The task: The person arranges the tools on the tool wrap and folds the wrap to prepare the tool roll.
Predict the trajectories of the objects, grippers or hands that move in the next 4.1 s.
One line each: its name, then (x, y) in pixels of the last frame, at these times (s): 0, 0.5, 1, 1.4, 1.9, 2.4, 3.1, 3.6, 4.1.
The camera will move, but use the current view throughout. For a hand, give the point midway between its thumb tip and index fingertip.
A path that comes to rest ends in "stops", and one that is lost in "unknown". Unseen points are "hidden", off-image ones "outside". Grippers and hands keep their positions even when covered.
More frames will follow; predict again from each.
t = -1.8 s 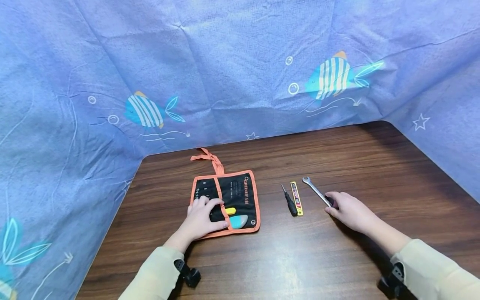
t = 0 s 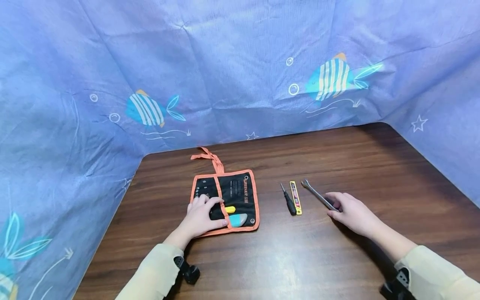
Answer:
silver open-end wrench: (319, 197) (321, 194) (324, 190) (321, 185) (303, 183) (278, 189) (251, 197) (243, 200) (241, 201)
right hand: (328, 205) (329, 199) (332, 195) (331, 191) (314, 189) (289, 193) (262, 197) (254, 201) (251, 201)

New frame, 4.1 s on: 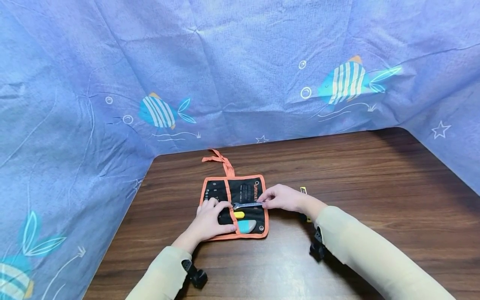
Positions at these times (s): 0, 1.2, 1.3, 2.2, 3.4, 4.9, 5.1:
silver open-end wrench: (251, 205) (244, 205) (244, 205) (245, 205) (244, 205) (237, 205) (239, 205)
right hand: (260, 206) (244, 206) (243, 206) (254, 207) (256, 208) (242, 207) (246, 205)

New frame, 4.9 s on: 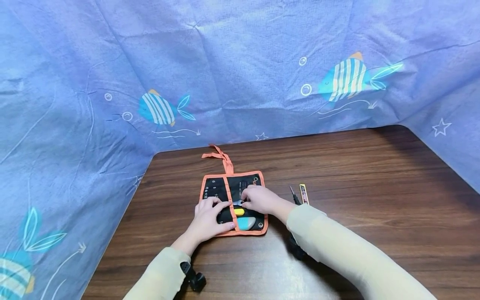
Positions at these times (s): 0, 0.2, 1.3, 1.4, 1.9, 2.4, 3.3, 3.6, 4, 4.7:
flat yellow blade case: (305, 197) (305, 197) (305, 197) (305, 197) (308, 200) (308, 201) (308, 199) (309, 197) (311, 193) (304, 183)
right hand: (242, 205) (245, 202) (297, 196) (301, 196) (309, 200) (309, 202) (311, 200) (314, 199) (316, 200) (312, 190)

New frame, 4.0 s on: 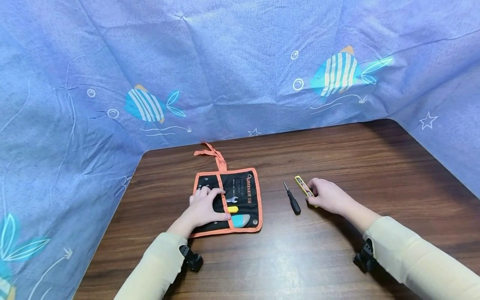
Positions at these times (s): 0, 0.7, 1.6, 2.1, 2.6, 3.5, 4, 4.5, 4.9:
flat yellow blade case: (305, 189) (298, 180) (255, 184) (246, 187) (240, 190) stops
right hand: (310, 195) (305, 185) (263, 185) (252, 188) (245, 191) (240, 193) (241, 194) (251, 193) (249, 192)

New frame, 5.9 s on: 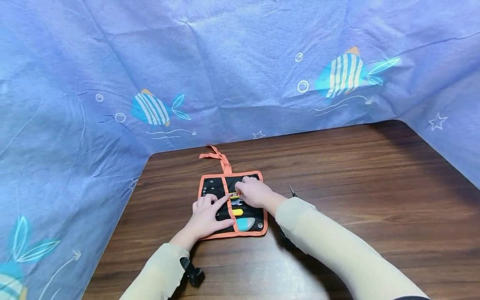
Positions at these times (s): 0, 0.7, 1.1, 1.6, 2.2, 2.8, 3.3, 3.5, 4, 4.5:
left hand: (232, 208) (233, 210) (233, 209) (232, 210) (233, 209) (230, 204) (228, 199) (229, 199) stops
right hand: (238, 197) (247, 198) (239, 199) (234, 199) (235, 199) (248, 196) (275, 191) (288, 191) (302, 196) (298, 201)

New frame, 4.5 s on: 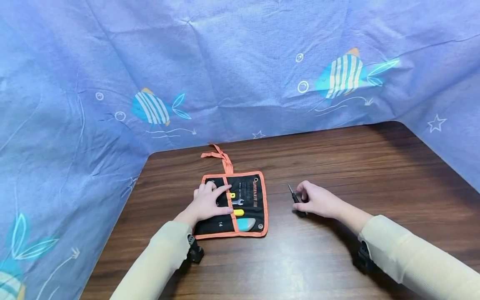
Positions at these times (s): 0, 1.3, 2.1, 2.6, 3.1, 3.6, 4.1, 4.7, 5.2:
small black screwdriver: (296, 200) (290, 189) (259, 182) (246, 186) (236, 187) (234, 186) (230, 186) stops
right hand: (297, 200) (300, 195) (264, 185) (248, 188) (236, 190) (244, 190) (242, 189) (234, 189) (237, 189)

